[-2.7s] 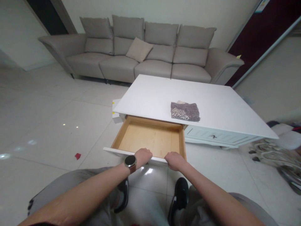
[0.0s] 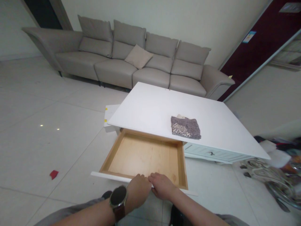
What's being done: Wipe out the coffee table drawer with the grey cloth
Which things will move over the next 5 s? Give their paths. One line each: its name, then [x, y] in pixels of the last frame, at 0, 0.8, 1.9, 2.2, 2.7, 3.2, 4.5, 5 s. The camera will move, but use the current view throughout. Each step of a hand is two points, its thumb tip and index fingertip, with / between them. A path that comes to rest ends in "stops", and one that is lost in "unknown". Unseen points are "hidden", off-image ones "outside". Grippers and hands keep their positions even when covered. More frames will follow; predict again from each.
wooden drawer with white front: [146, 159] [146, 159] [145, 161] [141, 164] [134, 172] [134, 172] [134, 172] [140, 165]
grey patterned cloth: [185, 127] [185, 127] [181, 131] [180, 132] [161, 171] [156, 180] [161, 171] [163, 155]
left hand: [146, 189]/[147, 189] [145, 192]/[146, 190] [147, 190]/[151, 181] [146, 199]/[150, 189] [152, 174]/[155, 160] [158, 179]/[156, 163] unknown

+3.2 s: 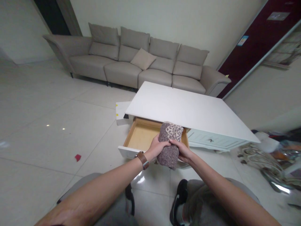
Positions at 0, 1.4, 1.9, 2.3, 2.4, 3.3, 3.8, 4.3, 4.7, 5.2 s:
grey patterned cloth: [169, 144] [171, 141] [169, 139] [169, 138] [168, 138] [165, 135] [166, 139] [150, 132] [174, 138] [168, 141]
right hand: [169, 140]/[166, 139] [174, 138]/[167, 138] [172, 144]/[168, 137] [169, 144]/[166, 137] [169, 143]/[166, 136] [163, 139]/[162, 133] [162, 137]/[168, 134] [147, 137]/[146, 130] [171, 139]/[174, 134] [165, 145]/[168, 137]

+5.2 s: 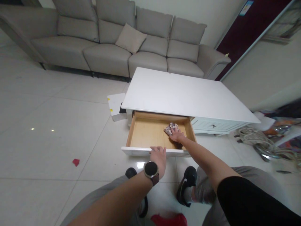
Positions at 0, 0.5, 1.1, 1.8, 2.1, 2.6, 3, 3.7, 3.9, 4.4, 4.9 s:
grey patterned cloth: [173, 132] [181, 135] [180, 128] [181, 136] [181, 136] [181, 136] [181, 134] [180, 131] [180, 131] [155, 128] [152, 130]
right hand: [169, 136]/[171, 128] [175, 133]/[179, 128] [175, 128]/[179, 123] [175, 141]/[180, 132] stops

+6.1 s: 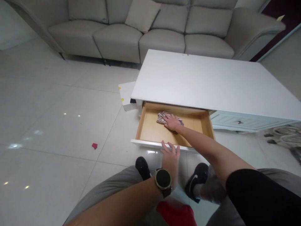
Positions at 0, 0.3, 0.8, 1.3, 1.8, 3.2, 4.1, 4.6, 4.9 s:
grey patterned cloth: [167, 119] [155, 115] [152, 129] [173, 120] [155, 128] [151, 133] [150, 132] [178, 131] [162, 129]
right hand: [164, 125]/[162, 118] [152, 119]/[150, 113] [150, 135]/[146, 131] [169, 121]/[166, 116] [152, 132]/[147, 129] [150, 136]/[146, 141] [148, 137]/[147, 140] [179, 137]/[173, 140] [161, 132]/[155, 133]

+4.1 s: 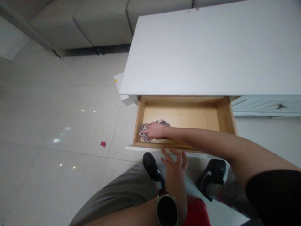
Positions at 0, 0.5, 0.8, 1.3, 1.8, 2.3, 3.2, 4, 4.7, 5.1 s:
wooden drawer with white front: [184, 124] [184, 124] [181, 123] [181, 123] [180, 124] stops
grey patterned cloth: [152, 131] [184, 127] [165, 125] [184, 115] [170, 128] [173, 133] [202, 123] [167, 127] [210, 118] [179, 117]
right hand: [149, 137]/[149, 139] [186, 135]/[180, 138] [164, 130]/[157, 131] [180, 114]/[176, 111] [167, 134]/[162, 133] [173, 140]/[170, 144] [204, 132]/[196, 129] [168, 137]/[160, 132] [201, 120]/[203, 112] [173, 123]/[171, 115]

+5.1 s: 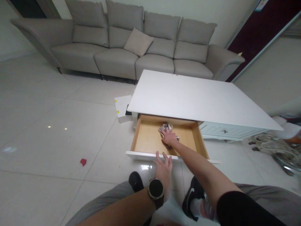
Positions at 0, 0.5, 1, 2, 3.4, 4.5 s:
grey patterned cloth: [167, 134] [169, 133] [174, 132] [183, 135] [184, 135] hidden
right hand: [162, 139]/[161, 133] [167, 138]/[163, 132] [167, 133]/[168, 128] [176, 133]/[179, 129] [179, 139]/[181, 129] unknown

